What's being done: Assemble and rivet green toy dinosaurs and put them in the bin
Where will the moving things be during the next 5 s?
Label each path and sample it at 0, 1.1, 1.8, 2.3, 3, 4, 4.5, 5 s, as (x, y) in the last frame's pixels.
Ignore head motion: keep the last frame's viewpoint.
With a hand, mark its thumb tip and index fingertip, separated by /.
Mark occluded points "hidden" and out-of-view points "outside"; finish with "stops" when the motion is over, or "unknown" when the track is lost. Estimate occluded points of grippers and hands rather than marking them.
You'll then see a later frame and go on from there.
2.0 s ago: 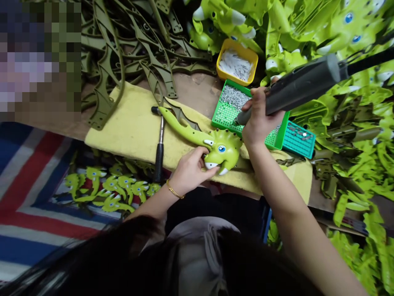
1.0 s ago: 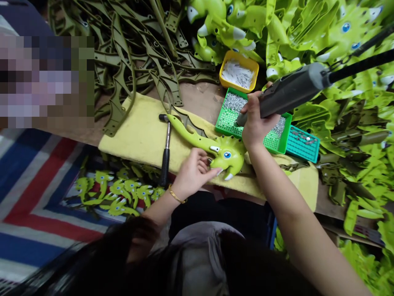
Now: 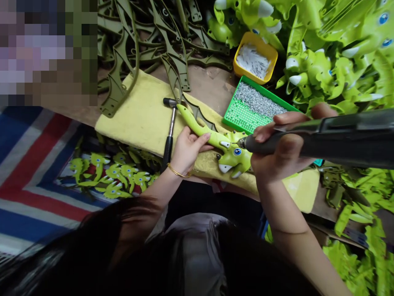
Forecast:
green toy dinosaur with olive limbs: (235, 155) (239, 154) (238, 154) (221, 145) (238, 158) (212, 145) (243, 163) (43, 196)
gray electric screwdriver: hidden hidden hidden (286, 109) (294, 58) (381, 86) hidden (373, 155)
left hand: (213, 133)/(203, 128) (215, 136)/(205, 130) (212, 132)/(202, 125) (212, 133)/(200, 127) (199, 119)/(190, 116) (207, 127)/(196, 126) (223, 161)/(231, 146) (34, 213)/(5, 195)
right hand: (282, 142)/(312, 110) (284, 90)/(305, 72) (274, 97)/(306, 60) (229, 118)/(235, 104) (251, 74)/(256, 67) unknown

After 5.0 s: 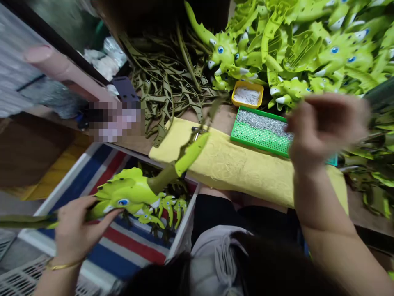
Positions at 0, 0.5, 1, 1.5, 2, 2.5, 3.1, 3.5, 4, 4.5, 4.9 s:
green toy dinosaur with olive limbs: (126, 196) (164, 174) (166, 156) (173, 143) (173, 147) (173, 147) (174, 157) (156, 171) (172, 201) (173, 195) (183, 182)
small black-handled hammer: (196, 134) (196, 134) (196, 134) (196, 134) (196, 134) (196, 134) (196, 134) (197, 149) (217, 170) (223, 170) (204, 177)
small white plastic pin: hidden hidden (232, 101) (182, 156) (183, 161) (181, 161) hidden hidden hidden hidden hidden
left hand: (123, 205)/(112, 194) (161, 193)/(159, 188) (167, 176)/(169, 182) (177, 167)/(182, 169) (177, 170)/(180, 168) (179, 171)/(182, 172) (174, 181)/(177, 180) (157, 192)/(159, 191) (171, 218)/(161, 212) (172, 210)/(164, 204) (182, 198)/(176, 195)
right hand: (268, 95)/(266, 90) (244, 95)/(244, 95) (233, 93)/(231, 91) (185, 153)/(189, 154) (185, 161)/(189, 162) (176, 171)/(181, 158) (183, 167)/(183, 152) (194, 157)/(195, 147) (227, 187)/(221, 171) (230, 189)/(224, 172) (218, 191)/(210, 179)

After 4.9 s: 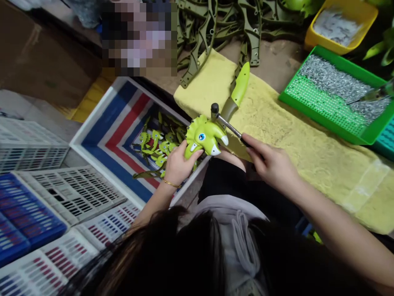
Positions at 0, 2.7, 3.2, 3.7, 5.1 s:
small black-handled hammer: (237, 133) (225, 89) stops
hollow green dinosaur shell half: hidden hidden outside outside (340, 155)
left hand: (201, 152)/(194, 147) (311, 84)/(310, 71) unknown
right hand: (249, 153)/(242, 138) outside outside outside (357, 152)/(348, 149)

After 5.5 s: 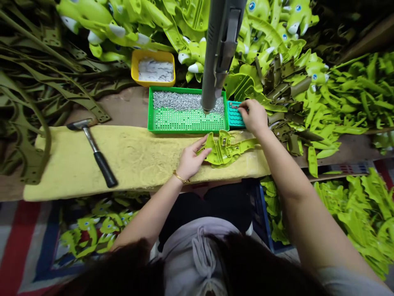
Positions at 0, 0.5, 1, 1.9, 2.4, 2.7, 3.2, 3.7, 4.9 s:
hollow green dinosaur shell half: (223, 149) (218, 149) (210, 161) (222, 162) (225, 152) (228, 152) (235, 150) (234, 150) (221, 155)
curved olive plastic limb: hidden hidden hidden hidden outside (66, 154) (170, 153) (178, 155) (169, 155)
small LED light module: hidden hidden (231, 161) (236, 182) (224, 166) (230, 162) (236, 162) (234, 160) hidden
left hand: (211, 149)/(209, 134) (212, 148)/(210, 135) (233, 192)/(234, 179) (178, 193)/(183, 187) (11, 176)/outside unknown
right hand: (241, 107)/(239, 106) (228, 147)/(224, 138) (230, 164)/(226, 160) (226, 173)/(231, 174) (224, 157)/(227, 160) (231, 151)/(233, 145) (235, 154)/(236, 150) (243, 147)/(240, 142) (222, 158)/(220, 152)

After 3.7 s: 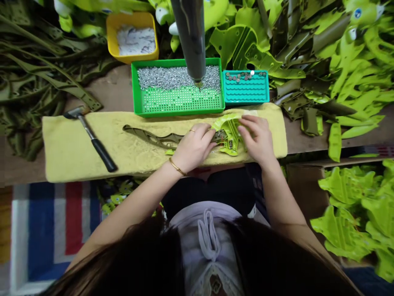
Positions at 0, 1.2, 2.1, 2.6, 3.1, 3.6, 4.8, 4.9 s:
hollow green dinosaur shell half: (230, 133) (217, 139) (215, 137) (224, 135) stops
curved olive plastic limb: (167, 140) (157, 140) (163, 140) (159, 140) stops
small LED light module: (231, 145) hidden hidden (218, 148) (217, 150) (216, 151) hidden hidden
left hand: (215, 143)/(215, 131) (206, 147)/(211, 135) (179, 141)/(180, 137) (209, 141)/(211, 138) (214, 151)/(215, 146) (213, 152)/(215, 148) (221, 146)/(215, 152) (221, 146)/(215, 152)
right hand: (240, 129)/(238, 123) (217, 142)/(215, 135) (213, 149)/(210, 139) (217, 150)/(217, 148) (219, 150)/(218, 147) (218, 150)/(218, 148) (226, 158)/(222, 153) (226, 158)/(223, 153)

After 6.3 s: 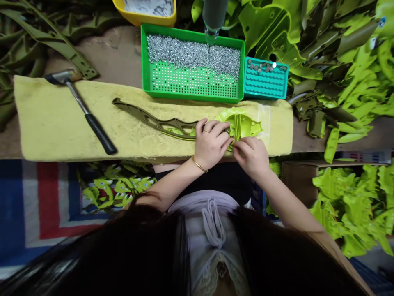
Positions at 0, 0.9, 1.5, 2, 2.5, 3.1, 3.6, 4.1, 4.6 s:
curved olive plastic limb: (169, 126) (162, 115) (161, 110) (170, 118) (170, 118) (134, 102) (123, 109) (102, 126) (91, 105)
green dinosaur shell half with blue eye: hidden hidden hidden (316, 86) (226, 121) (224, 124) (231, 119) (214, 112) (242, 104)
left hand: (233, 138)/(227, 142) (222, 143)/(220, 132) (221, 143)/(221, 133) (192, 144)/(190, 137) (166, 137)/(156, 131) (170, 110)/(164, 113) (188, 136)/(189, 121) (180, 125)/(184, 111) (186, 122)/(199, 101)
right hand: (236, 147)/(234, 146) outside unknown

